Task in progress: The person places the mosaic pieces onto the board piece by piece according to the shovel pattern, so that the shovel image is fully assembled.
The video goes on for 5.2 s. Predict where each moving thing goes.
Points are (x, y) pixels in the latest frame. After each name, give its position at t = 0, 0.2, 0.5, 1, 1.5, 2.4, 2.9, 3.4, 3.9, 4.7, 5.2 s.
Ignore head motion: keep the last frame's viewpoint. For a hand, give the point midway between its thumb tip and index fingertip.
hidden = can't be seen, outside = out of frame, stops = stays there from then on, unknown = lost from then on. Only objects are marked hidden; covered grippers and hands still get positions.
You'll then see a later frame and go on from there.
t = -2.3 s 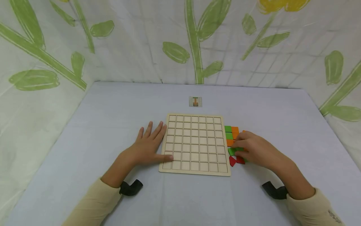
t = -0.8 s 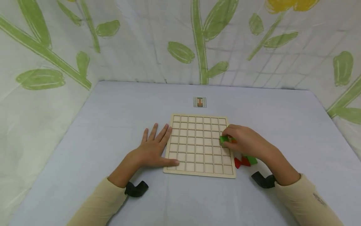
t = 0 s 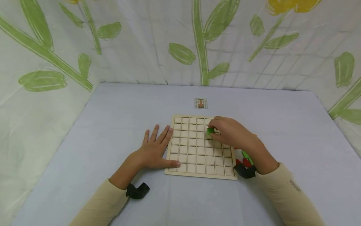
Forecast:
green square tile: (211, 131) (205, 129) (200, 125) (194, 122) stops
green square tile: (234, 131) (234, 131) (234, 131) (234, 131) (234, 131) (234, 131) (234, 131) (234, 130) (235, 127) (226, 121) (219, 120)
right hand: (208, 135) (202, 131) (197, 127) (192, 123) (191, 121) (200, 129) (233, 132) (233, 131) (235, 125) (225, 119) (219, 118)

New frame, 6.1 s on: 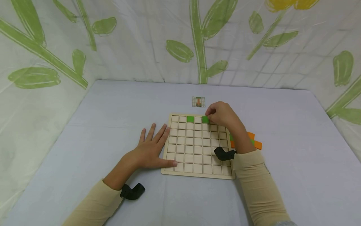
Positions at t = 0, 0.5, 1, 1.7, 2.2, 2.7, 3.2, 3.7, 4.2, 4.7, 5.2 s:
green square tile: (205, 120) (203, 118) (198, 119) stops
green square tile: (232, 137) hidden hidden hidden hidden hidden (233, 137) (233, 136) (232, 134) (228, 131) (222, 128)
right hand: (206, 117) (203, 116) (198, 117) (196, 120) (190, 123) (199, 129) (233, 137) (233, 140) (233, 138) (229, 134) (223, 132)

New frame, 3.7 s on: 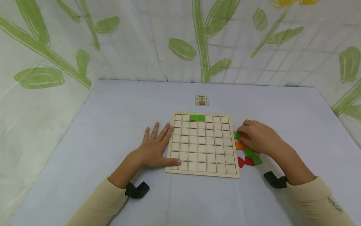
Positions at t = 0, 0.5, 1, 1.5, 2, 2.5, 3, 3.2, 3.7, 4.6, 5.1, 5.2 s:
green square tile: (237, 135) (236, 133) (232, 129) (226, 126) (222, 123) (216, 120) (210, 118) stops
right hand: (237, 138) (237, 136) (233, 132) (227, 130) (222, 126) (216, 122) (210, 121) (210, 121) (212, 121) (212, 122) stops

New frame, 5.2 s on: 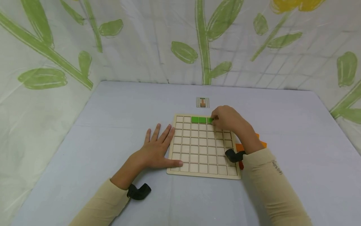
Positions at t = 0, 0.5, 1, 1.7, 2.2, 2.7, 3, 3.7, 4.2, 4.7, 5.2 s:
orange square tile: (245, 139) (245, 139) (245, 139) (245, 139) (246, 139) (243, 139) (242, 139) (241, 138) (236, 136) (228, 133) (220, 132)
right hand: (210, 124) (209, 122) (212, 129) (245, 141) (246, 142) (239, 141) (238, 143) (236, 142) (229, 139) (221, 137) (214, 136)

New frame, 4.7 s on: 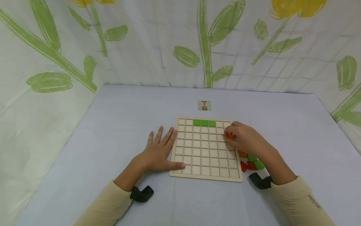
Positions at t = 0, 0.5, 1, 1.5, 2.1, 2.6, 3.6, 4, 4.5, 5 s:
orange square tile: (230, 136) (222, 134) (217, 132) (210, 129) (204, 127) stops
right hand: (223, 139) (216, 139) (210, 136) (205, 135) (200, 131) (200, 133) (251, 148) (256, 147) (262, 150) (263, 151)

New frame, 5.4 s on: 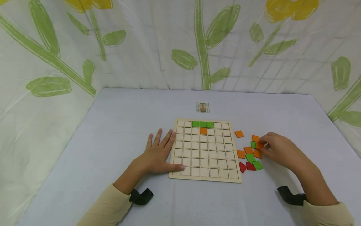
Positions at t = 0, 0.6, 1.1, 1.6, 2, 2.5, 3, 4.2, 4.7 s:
orange square tile: (260, 146) (250, 143) (242, 141) (235, 141) (229, 140) (225, 140) (221, 140) (206, 138) (203, 137)
right hand: (257, 150) (246, 147) (240, 144) (233, 143) (228, 142) (223, 143) (219, 142) (205, 140) (203, 140)

